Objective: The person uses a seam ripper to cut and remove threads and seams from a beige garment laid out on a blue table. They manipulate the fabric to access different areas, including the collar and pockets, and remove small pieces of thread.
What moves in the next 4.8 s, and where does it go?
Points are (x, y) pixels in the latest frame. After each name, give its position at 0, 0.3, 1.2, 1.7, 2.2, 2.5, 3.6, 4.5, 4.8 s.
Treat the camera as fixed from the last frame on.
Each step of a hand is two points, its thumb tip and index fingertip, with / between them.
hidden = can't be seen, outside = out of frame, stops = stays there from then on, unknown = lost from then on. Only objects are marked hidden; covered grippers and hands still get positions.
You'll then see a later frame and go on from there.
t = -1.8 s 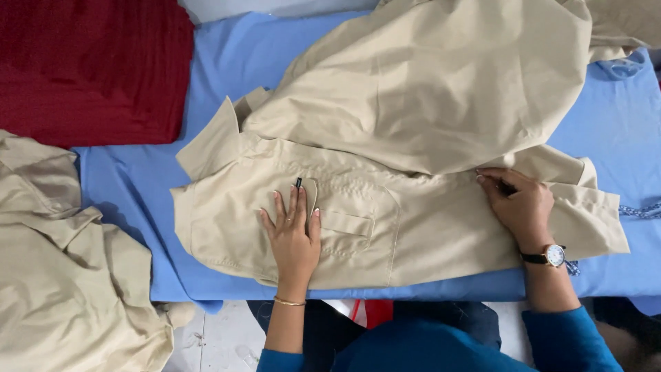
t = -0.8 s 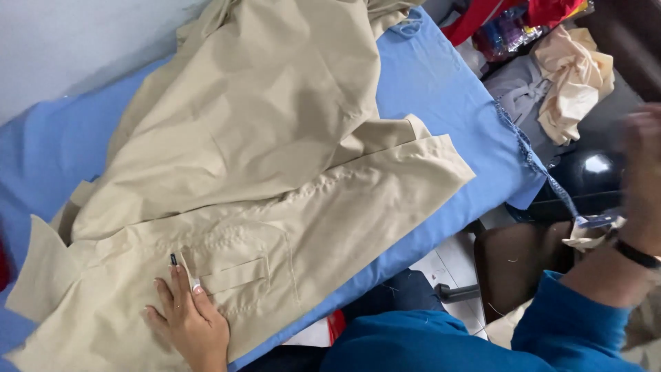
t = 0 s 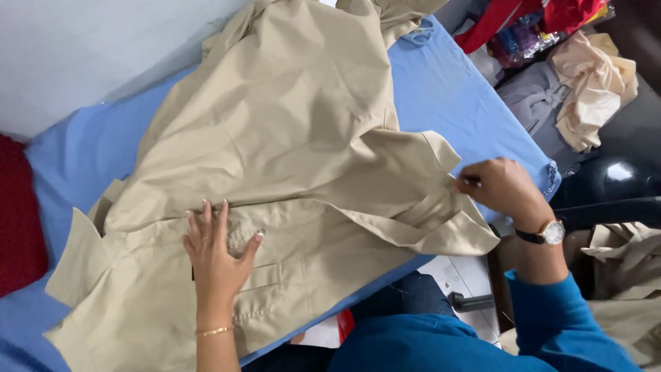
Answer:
beige collared shirt: (274, 186) (279, 186) (291, 197) (290, 215) (286, 213) (285, 204) (285, 211) stops
black thread snips with braided cord: (470, 182) (402, 139) (491, 121) (467, 166) (439, 219) (403, 205) (378, 165) (429, 212) (424, 162)
left hand: (260, 239)/(225, 205) (259, 230)/(234, 212) outside/(228, 368) outside (250, 341)/(214, 322) (228, 364)/(178, 362) outside (150, 313)/(143, 307) (109, 321)/(131, 327)
right hand: (464, 189)/(458, 192) (382, 150)/(385, 131) (473, 105)/(470, 114) (546, 279)/(537, 273) (409, 233)/(405, 214) (391, 205)/(381, 203) (357, 172)/(364, 164) (413, 228)/(411, 232) (392, 170)/(424, 171)

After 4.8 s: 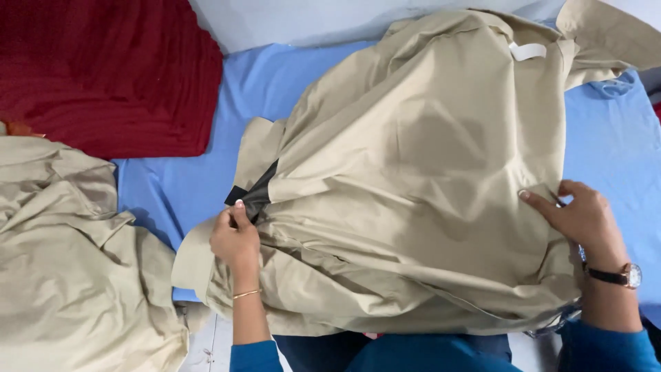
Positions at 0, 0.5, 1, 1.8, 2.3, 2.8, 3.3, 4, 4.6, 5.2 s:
beige collared shirt: (403, 186) (412, 182) (411, 181) (410, 184) (407, 187) (419, 175) (407, 169) stops
black thread snips with braided cord: (561, 200) (625, 191) (594, 203) (591, 203) (595, 199) (307, 195) (296, 219) (290, 220) (294, 214) (292, 220)
left hand: (235, 204)/(243, 218) (282, 208)/(275, 209) (305, 221)/(289, 237) (280, 215)/(283, 221) (294, 229)/(265, 218) (283, 220)/(276, 226) (264, 226)/(266, 225) (269, 225)/(263, 227) (265, 227)/(256, 229) (265, 228)/(257, 228)
right hand: (523, 194)/(552, 211) (592, 181)/(607, 207) (561, 196)/(570, 210) (556, 196)/(573, 217) (573, 198)/(591, 197) (298, 207)/(295, 197) (294, 228)/(295, 216) (290, 225)/(298, 219) (290, 218)/(296, 214) (293, 227)/(298, 217)

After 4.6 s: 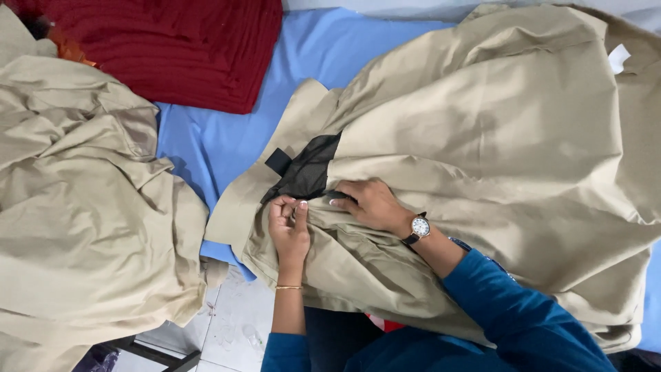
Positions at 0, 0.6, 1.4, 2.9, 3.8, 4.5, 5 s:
beige collared shirt: (465, 170) (467, 170) (468, 173) (500, 174) (494, 229) (478, 252) (472, 249)
black thread snips with braided cord: (336, 196) (332, 201) (328, 206) outside outside outside (594, 249)
left hand: (302, 203)/(293, 203) (301, 204)/(293, 203) (299, 206)/(294, 206) (369, 180)/(333, 135) (393, 199)/(378, 159) (356, 217)/(348, 222) (432, 255)/(449, 253)
right hand: (332, 199)/(338, 196) (332, 208)/(339, 200) (325, 211)/(333, 206) outside (658, 264)/outside outside (554, 249)/(590, 198)

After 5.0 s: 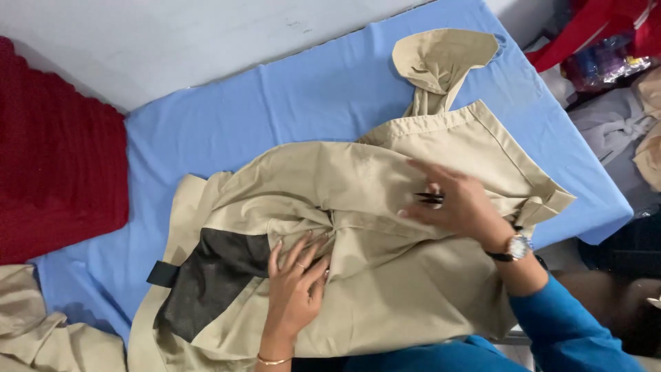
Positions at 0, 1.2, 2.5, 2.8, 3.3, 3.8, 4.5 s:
beige collared shirt: (346, 248) (344, 270) (352, 265) (357, 255) (368, 268) (361, 273) (363, 279)
black thread snips with braided cord: (431, 198) (449, 292) (457, 208) (453, 204) (449, 202) (440, 242) (390, 245)
left hand: (319, 271)/(333, 260) (267, 245)/(273, 237) (271, 291)/(273, 281) (376, 292)/(361, 267) (355, 259)/(373, 246) (368, 254)/(367, 247) (373, 258)/(371, 255)
right hand: (405, 214)/(408, 160) (450, 292)/(424, 292) (433, 204)/(461, 222) (429, 200)/(455, 220) (429, 200)/(441, 209) (408, 232)/(407, 222) (368, 256)/(373, 254)

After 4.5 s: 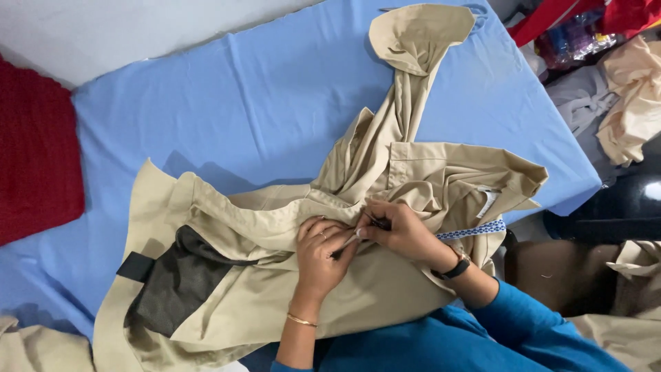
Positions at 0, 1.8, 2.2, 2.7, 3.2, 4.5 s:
beige collared shirt: (351, 258) (366, 243) (362, 235) (365, 230) (395, 218) (367, 238)
black thread snips with braided cord: (378, 222) hidden (386, 105) (446, 112) (514, 226) (396, 189)
left hand: (360, 237)/(359, 233) (372, 252)/(366, 259) (363, 249)/(363, 253) (325, 179)/(338, 163) (352, 203)/(375, 173) (367, 202)/(367, 192)

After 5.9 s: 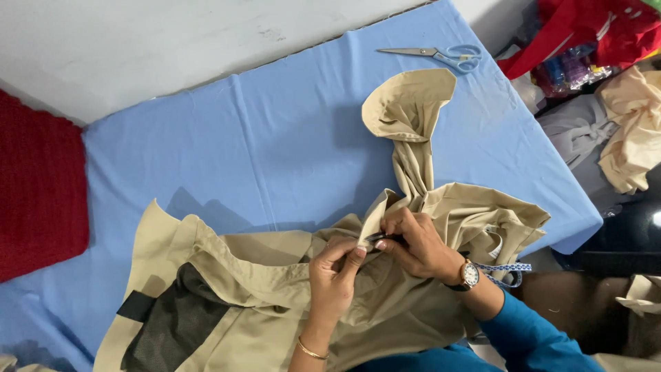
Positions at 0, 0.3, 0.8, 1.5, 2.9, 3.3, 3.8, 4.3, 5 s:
beige collared shirt: (362, 289) (362, 289) (378, 292) (378, 297) (323, 297) (320, 298) (324, 297) (320, 299) (324, 332)
black thread snips with braided cord: (386, 239) (386, 239) (406, 248) (443, 253) (452, 234) (453, 235) (456, 230) (453, 232) (312, 274)
left hand: (364, 249)/(368, 245) (362, 248)/(368, 239) (376, 251)/(373, 257) (370, 254)/(369, 269) outside/(277, 367) (214, 315)/(202, 314) (193, 334)/(203, 353) (161, 304)/(158, 300) (257, 317)/(263, 312)
right hand: (380, 240)/(391, 233) (378, 247)/(390, 233) (375, 247)/(384, 245) (433, 227)/(426, 256) (431, 227)/(450, 262) (431, 228)/(448, 263) (435, 234)/(440, 258) (436, 228)/(449, 261) (309, 293)/(307, 264)

